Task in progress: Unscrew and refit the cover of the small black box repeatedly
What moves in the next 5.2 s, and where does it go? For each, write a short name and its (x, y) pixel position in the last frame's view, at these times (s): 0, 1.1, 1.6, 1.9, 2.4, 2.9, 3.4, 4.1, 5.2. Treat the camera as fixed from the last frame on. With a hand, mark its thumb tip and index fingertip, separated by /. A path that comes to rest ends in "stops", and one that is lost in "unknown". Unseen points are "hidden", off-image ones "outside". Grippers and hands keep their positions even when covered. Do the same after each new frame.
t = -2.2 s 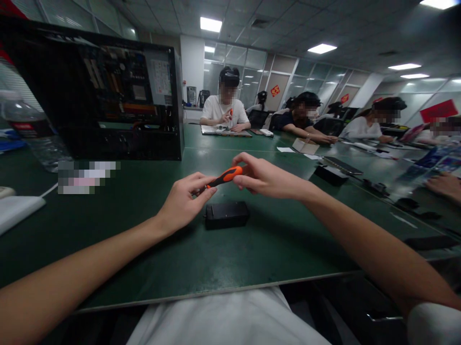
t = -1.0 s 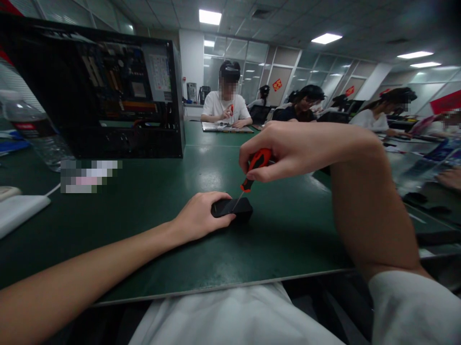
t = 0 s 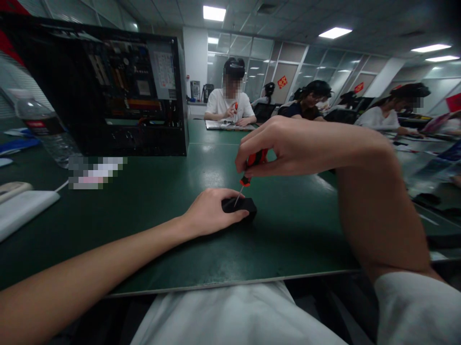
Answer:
orange and black screwdriver: (247, 177) (255, 171) (255, 173) (255, 170) (268, 188) (258, 202) (249, 201) (255, 197) (253, 197)
small black box: (240, 209) (240, 209) (240, 210) (238, 209) (230, 210) (227, 211) (227, 210) (229, 207) (235, 216)
flat black box cover: (240, 204) (240, 204) (239, 205) (237, 205) (230, 206) (229, 206) (228, 207) (230, 203) (236, 211)
left hand: (248, 212)/(245, 200) (247, 214)/(245, 201) (247, 214)/(245, 200) (244, 215)/(243, 201) (238, 218)/(238, 205) (236, 214)/(238, 205) (236, 222)/(237, 206) (235, 212)/(237, 198) (229, 223)/(232, 204)
right hand: (251, 175)/(244, 176) (258, 170)/(247, 173) (251, 172)/(247, 171) (259, 167)/(246, 167) (266, 196)/(260, 195) (258, 210)/(253, 205) (249, 209)/(245, 199) (254, 203)/(257, 201) (256, 204)/(249, 198)

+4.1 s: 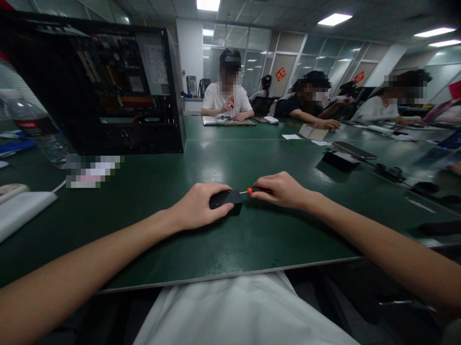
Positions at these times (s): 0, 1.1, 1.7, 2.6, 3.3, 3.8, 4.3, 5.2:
orange and black screwdriver: (252, 191) (249, 191) (247, 190) (246, 186) (242, 184) stops
small black box: (226, 202) (233, 211) (234, 206) (232, 206) (236, 206) (339, 147) (372, 177) (371, 180)
flat black box cover: (226, 197) (233, 206) (233, 200) (200, 192) (210, 177) (229, 191) (232, 193) (247, 180)
left hand: (232, 206)/(233, 193) (226, 218)/(229, 199) (229, 211)/(227, 197) (207, 181)/(206, 183) (207, 172)/(206, 171) (227, 195)/(228, 182) (229, 197)/(230, 193) (225, 194)/(226, 184)
right hand: (251, 197)/(254, 195) (252, 198)/(246, 192) (252, 196)/(244, 192) (251, 192)/(247, 185) (238, 216)/(227, 191) (337, 150)/(345, 137) (363, 168)/(368, 166) (258, 183)/(248, 175)

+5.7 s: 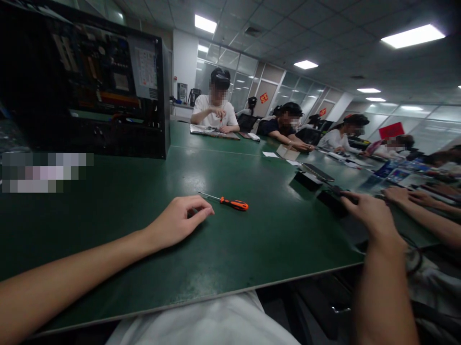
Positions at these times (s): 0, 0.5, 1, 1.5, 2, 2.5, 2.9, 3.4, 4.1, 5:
orange and black screwdriver: (225, 201) (225, 201) (225, 201) (225, 201) (225, 201) (225, 201) (225, 201) (225, 201) hidden (240, 180)
small black box: (308, 181) (308, 181) (308, 181) (308, 181) (308, 181) (308, 181) (308, 181) (308, 181) (216, 202) (209, 217)
flat black box cover: (311, 177) (311, 177) (311, 177) (311, 177) (311, 177) (311, 177) (311, 177) (311, 177) (215, 195) (209, 211)
left hand: (213, 210)/(213, 217) (212, 214)/(213, 222) (213, 218)/(213, 225) (214, 220)/(212, 228) (214, 220)/(213, 228) (213, 220)/(213, 228) (214, 221)/(213, 228) (213, 221)/(213, 229) (195, 186)/(196, 175) (212, 219)/(215, 206)
right hand: (342, 196)/(342, 195) (336, 198)/(336, 198) (335, 195)/(336, 196) (322, 182)/(321, 189) (325, 180)/(325, 190) (368, 170)/(352, 180) (325, 185)/(337, 196) (317, 180)/(324, 185) (223, 206)/(225, 195) (243, 175)/(241, 171)

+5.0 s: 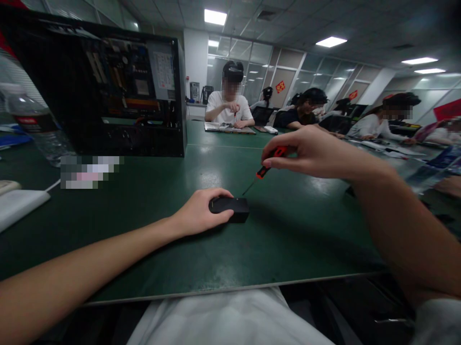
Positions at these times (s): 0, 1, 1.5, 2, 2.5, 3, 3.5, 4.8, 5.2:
orange and black screwdriver: (262, 172) (245, 172) (244, 172) (245, 175) (235, 185) (235, 184) (237, 183) (233, 187) (234, 186)
left hand: (232, 212)/(234, 200) (232, 217)/(237, 203) (231, 222)/(233, 198) (232, 222)/(234, 204) (231, 222)/(234, 203) (233, 216)/(236, 202) (231, 208)/(236, 213) stops
right hand: (264, 167)/(262, 164) (241, 170)/(237, 169) (248, 172)/(230, 168) (246, 174)/(237, 174) (239, 182)/(233, 187) (240, 179)/(234, 185) (243, 179)/(234, 186) (236, 186)/(219, 187) (226, 174)/(224, 173)

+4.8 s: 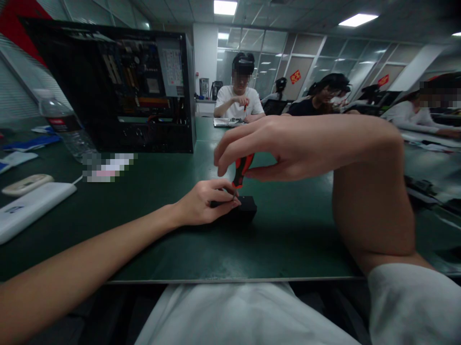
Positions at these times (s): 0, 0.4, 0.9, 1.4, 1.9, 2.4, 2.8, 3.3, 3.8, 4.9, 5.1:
orange and black screwdriver: (238, 179) (240, 179) (252, 186) (268, 184) (265, 179) (255, 197) (254, 192) (250, 190) (246, 190) (250, 184) (250, 184)
small black box: (236, 209) (237, 208) (226, 210) (228, 209) (228, 209) (228, 209) (223, 208) (228, 204) (236, 202) (233, 206) (232, 207)
flat black box cover: (236, 203) (237, 203) (226, 205) (227, 206) (227, 205) (227, 204) (223, 203) (227, 200) (236, 197) (213, 186) (213, 186)
left hand: (236, 204)/(238, 210) (237, 204)/(240, 210) (229, 204)/(238, 202) (239, 221)/(241, 203) (239, 219)/(241, 204) (239, 219)/(243, 204) (224, 221)/(233, 198) (223, 216)/(227, 198) (232, 211)/(232, 195) (211, 182)/(210, 183) (211, 183)/(211, 184)
right hand: (241, 178)/(225, 180) (232, 166)/(230, 166) (260, 184)/(256, 186) (272, 188)/(276, 181) (266, 185)/(267, 179) (253, 205)/(258, 199) (252, 201)/(257, 195) (253, 198)/(246, 192) (252, 195)/(243, 191) (235, 228)/(221, 201) (235, 221)/(219, 205)

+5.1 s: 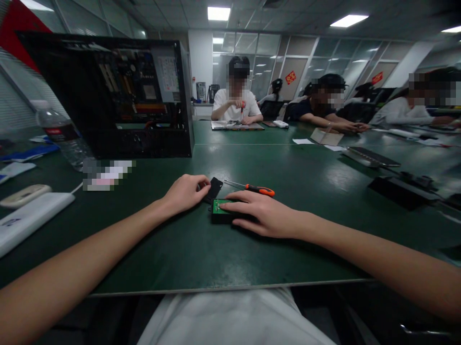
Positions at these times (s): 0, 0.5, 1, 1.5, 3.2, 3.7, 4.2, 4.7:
small black box: (232, 212) (234, 210) (244, 196) (379, 144) (362, 170) stops
flat black box cover: (212, 190) (215, 186) (214, 193) (212, 188) (368, 153) (363, 158) stops
left hand: (211, 187)/(211, 188) (227, 226)/(225, 210) (227, 208)/(227, 183) (209, 194)/(208, 187) (230, 203)/(235, 199) (234, 221)/(241, 225) stops
right hand: (236, 225)/(220, 210) (239, 223)/(221, 206) (253, 204)/(233, 189) (372, 143)/(381, 130) (375, 143)/(376, 142) (357, 160)/(360, 160) (353, 165)/(360, 163) (351, 165)/(357, 161)

